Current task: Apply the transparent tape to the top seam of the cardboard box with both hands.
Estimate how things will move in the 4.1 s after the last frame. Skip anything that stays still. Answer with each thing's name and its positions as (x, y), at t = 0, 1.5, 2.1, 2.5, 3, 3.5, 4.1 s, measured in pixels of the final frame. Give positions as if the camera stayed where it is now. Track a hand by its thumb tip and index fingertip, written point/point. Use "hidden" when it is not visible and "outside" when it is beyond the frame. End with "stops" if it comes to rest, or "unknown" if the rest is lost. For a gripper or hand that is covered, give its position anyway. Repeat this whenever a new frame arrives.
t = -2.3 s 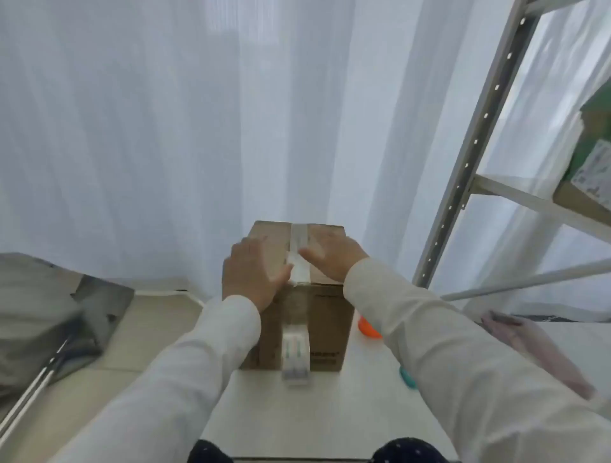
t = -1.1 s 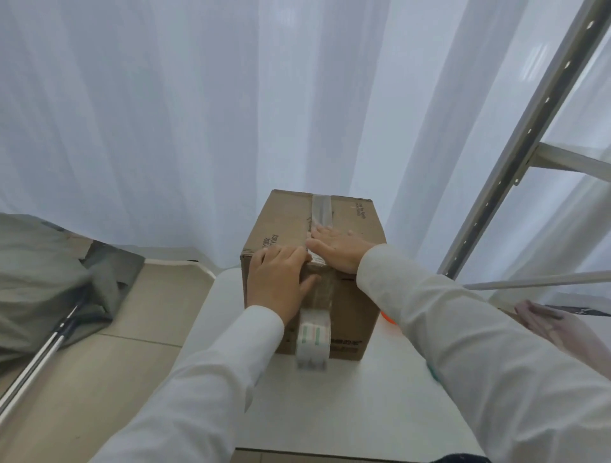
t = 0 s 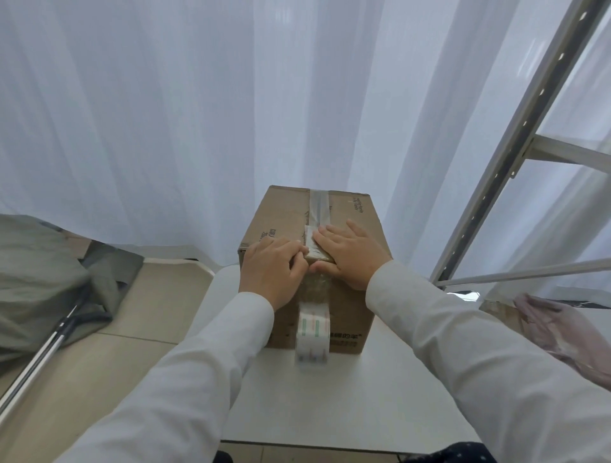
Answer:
left hand: (299, 249)/(306, 246) (311, 257)/(307, 245) (310, 269)/(305, 247) (310, 268)/(304, 245) (300, 264)/(304, 246) (304, 269)/(304, 246) (308, 282)/(300, 251)
right hand: (309, 265)/(311, 228) (312, 266)/(321, 238) (315, 276)/(322, 243) (316, 273)/(323, 242) (303, 271)/(319, 242) (303, 288)/(312, 243) (320, 281)/(329, 249)

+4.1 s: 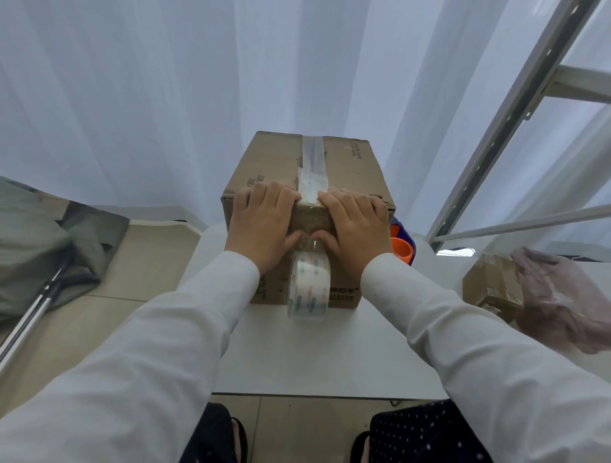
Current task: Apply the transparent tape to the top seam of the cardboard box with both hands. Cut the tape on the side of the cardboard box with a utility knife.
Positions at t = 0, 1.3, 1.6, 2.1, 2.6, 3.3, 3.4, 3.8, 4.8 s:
small teal utility knife: hidden hidden hidden hidden (431, 310) (424, 253) (443, 218) (350, 220) (344, 212)
left hand: (301, 233)/(292, 199) (321, 270)/(316, 287) (318, 267)/(316, 292) (316, 264)/(314, 290) (309, 264)/(303, 296) (311, 268)/(308, 291) (312, 269)/(308, 291) (318, 269)/(315, 280) (318, 275)/(318, 288)
right hand: (314, 232)/(324, 197) (300, 236)/(316, 194) (297, 245)/(308, 192) (293, 254)/(308, 193) (430, 312)/(433, 296) (414, 239)/(421, 241) (438, 208)/(440, 204) (341, 226)/(342, 209) (336, 217)/(333, 206)

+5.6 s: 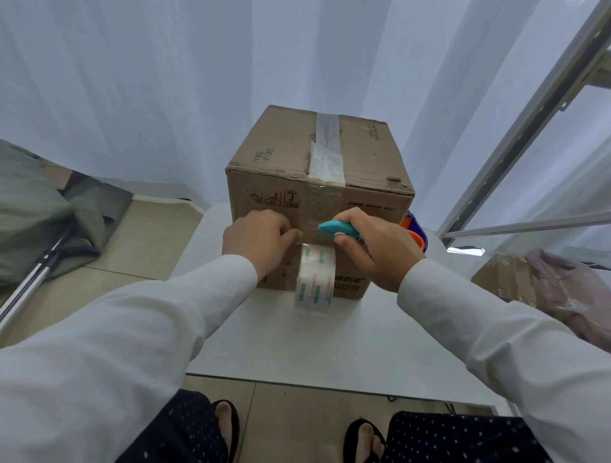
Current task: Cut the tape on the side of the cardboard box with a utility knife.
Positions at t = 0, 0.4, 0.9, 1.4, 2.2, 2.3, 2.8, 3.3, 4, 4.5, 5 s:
roll of transparent tape: (315, 277) (316, 276) (315, 277) (315, 281) (310, 276) (313, 282) (310, 287) (303, 286) stops
small teal utility knife: (339, 230) (334, 239) (331, 240) (332, 235) (335, 233) (326, 234) (319, 235) (307, 236) (301, 233) stops
left hand: (300, 223)/(289, 236) (305, 224)/(289, 241) (311, 228)/(310, 239) (310, 227)/(303, 239) (334, 254)/(307, 260) (334, 262)/(319, 270) (329, 262)/(323, 275) (325, 265)/(321, 275) (320, 258)/(321, 268) (323, 258)/(323, 267) (320, 263)/(321, 270)
right hand: (335, 233)/(330, 219) (331, 241)/(325, 228) (326, 242)/(321, 233) (326, 235)/(322, 229) (328, 233)/(324, 227) (321, 236)/(319, 225) (312, 235)/(317, 228) (298, 236)/(307, 230) (293, 227)/(295, 215) (295, 228)/(296, 214) (300, 230)/(297, 212)

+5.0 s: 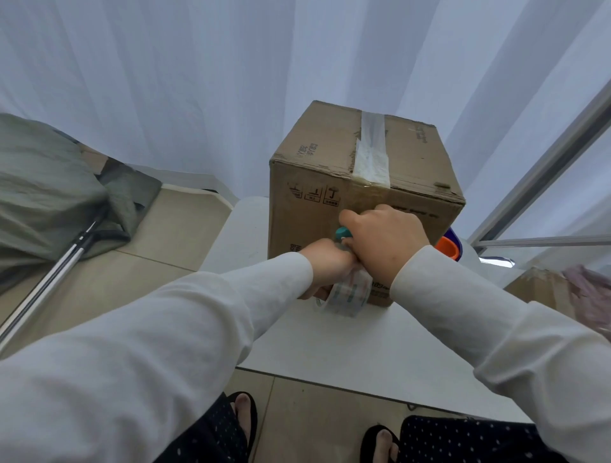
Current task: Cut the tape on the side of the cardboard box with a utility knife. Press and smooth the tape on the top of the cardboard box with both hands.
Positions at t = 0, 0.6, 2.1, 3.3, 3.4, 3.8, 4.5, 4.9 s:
roll of transparent tape: (347, 287) (344, 286) (323, 286) (323, 299) (326, 305) stops
small teal utility knife: (345, 234) (345, 234) (383, 282) (423, 321) stops
left hand: (360, 263)/(361, 270) (355, 258)/(353, 275) (347, 273)/(332, 281) (307, 325)/(312, 312) (325, 325)/(322, 313) (361, 216)/(359, 158) (346, 229)/(350, 146) (350, 229)/(354, 160)
right hand: (341, 228)/(338, 210) (345, 228)/(341, 208) (373, 282)/(373, 274) (340, 205)/(360, 165) (338, 206)/(360, 164) (345, 215)/(368, 165) (356, 243)/(366, 169) (361, 236)/(388, 175)

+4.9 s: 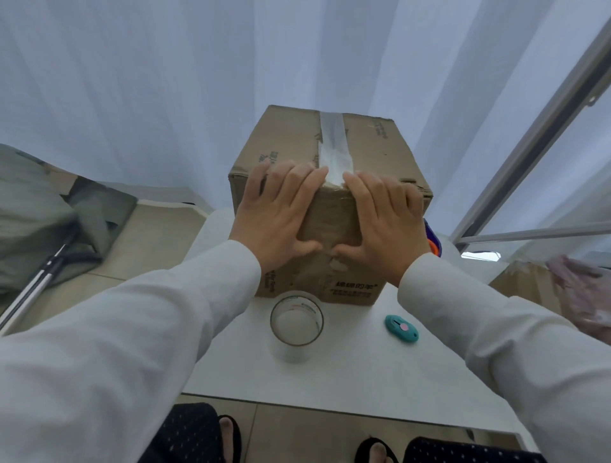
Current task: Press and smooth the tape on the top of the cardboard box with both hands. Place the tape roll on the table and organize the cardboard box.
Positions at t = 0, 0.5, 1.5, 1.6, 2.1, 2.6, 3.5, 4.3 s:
roll of transparent tape: (296, 324) (296, 324) (296, 324) (296, 324) (296, 324) (296, 324) (347, 328) (357, 301)
left hand: (316, 239)/(313, 166) (317, 228)/(312, 169) (324, 215)/(309, 172) (323, 217)/(311, 174) (315, 201)/(313, 175) (313, 193)/(316, 174) (338, 211)/(327, 202) (354, 259)/(371, 268)
right hand: (328, 245)/(350, 180) (322, 230)/(347, 181) (318, 157)/(317, 153) (325, 164)/(320, 152) (335, 276)/(341, 216) (341, 337)/(327, 295) (346, 309)/(346, 322) (374, 278)/(361, 283)

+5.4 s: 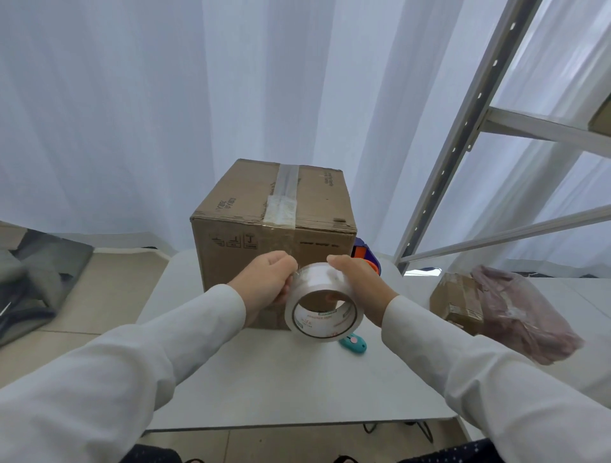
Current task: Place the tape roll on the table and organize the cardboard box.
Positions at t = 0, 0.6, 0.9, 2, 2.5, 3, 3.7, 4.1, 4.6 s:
roll of transparent tape: (324, 304) (327, 299) (330, 299) (306, 311) (305, 306) (304, 302) (306, 299) (303, 298) (301, 285)
left hand: (293, 267)/(293, 277) (303, 263)/(314, 265) (304, 268)/(306, 275) (315, 270)/(312, 274) (311, 287)/(283, 262) (308, 281)/(283, 262) (308, 278)/(292, 248) (315, 279)/(293, 242) (308, 265)/(293, 233)
right hand: (325, 259)/(337, 268) (329, 258)/(324, 269) (331, 255)/(326, 265) (307, 267)/(306, 267) (310, 303)/(313, 279) (304, 294)/(308, 273) (310, 269)/(309, 268) (314, 264)/(307, 265) (310, 260)/(307, 257)

